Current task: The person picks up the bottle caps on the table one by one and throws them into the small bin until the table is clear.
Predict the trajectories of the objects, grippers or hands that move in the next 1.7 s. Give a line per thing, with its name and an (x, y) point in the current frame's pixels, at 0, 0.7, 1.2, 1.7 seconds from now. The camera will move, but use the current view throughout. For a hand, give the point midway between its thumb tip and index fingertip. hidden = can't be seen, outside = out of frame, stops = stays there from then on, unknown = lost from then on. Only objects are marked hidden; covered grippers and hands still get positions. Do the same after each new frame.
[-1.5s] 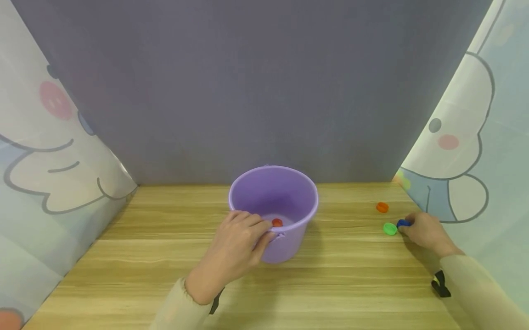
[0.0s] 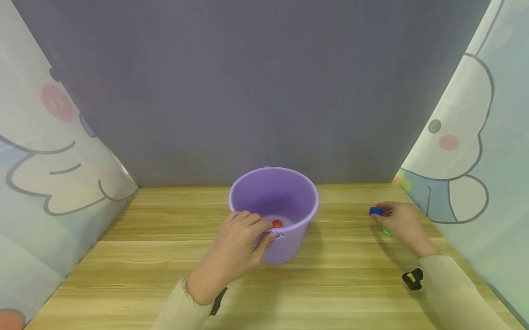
blue bottle cap: (376, 211) (363, 206) (357, 202) (349, 198)
right hand: (380, 215) (366, 209) (359, 204) (351, 200)

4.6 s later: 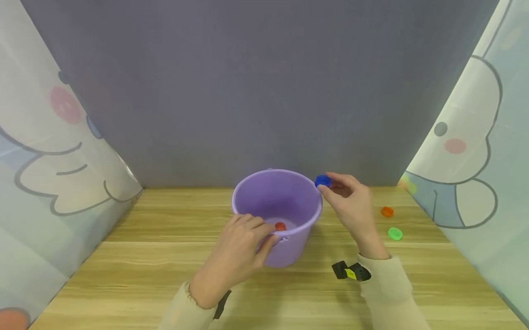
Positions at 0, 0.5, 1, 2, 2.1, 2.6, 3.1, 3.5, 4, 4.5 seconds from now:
blue bottle cap: (322, 182) (318, 183) (310, 184) (301, 188) (298, 189) (295, 191) (293, 222) stops
right hand: (324, 183) (319, 184) (312, 186) (300, 191) (298, 191) (293, 193) (296, 192) (297, 193) (304, 189) (321, 187)

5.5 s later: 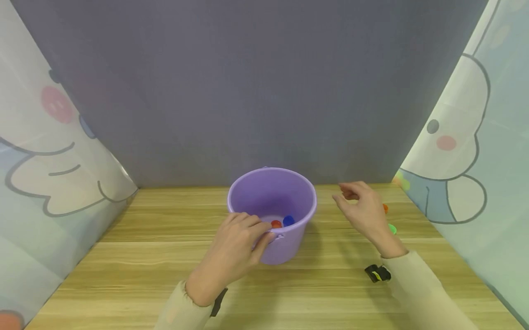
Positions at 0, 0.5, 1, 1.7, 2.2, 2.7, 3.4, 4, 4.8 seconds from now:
green bottle cap: (393, 229) hidden hidden hidden hidden (389, 227) (389, 226) (384, 223) (372, 215)
right hand: (340, 193) (352, 200) (362, 207) (382, 222) (393, 225) (395, 237) (395, 236) (389, 231) (377, 219)

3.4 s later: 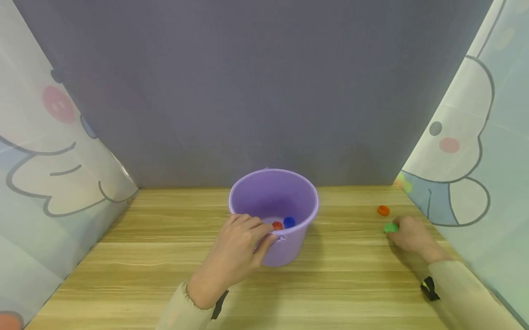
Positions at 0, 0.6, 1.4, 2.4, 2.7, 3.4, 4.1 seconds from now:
green bottle cap: (391, 228) (386, 225) (374, 217) (357, 207) (352, 203) (342, 201) (334, 197)
right hand: (397, 238) (391, 233) (379, 221) (360, 210) (354, 205) (344, 202) (336, 198)

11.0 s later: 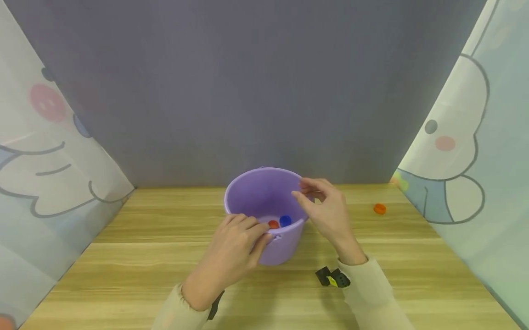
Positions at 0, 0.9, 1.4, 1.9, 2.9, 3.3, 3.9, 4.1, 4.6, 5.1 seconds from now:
right hand: (297, 189) (314, 186) (323, 187) (332, 191) (351, 195) (357, 195) (369, 196) (371, 196) (378, 197) (381, 203)

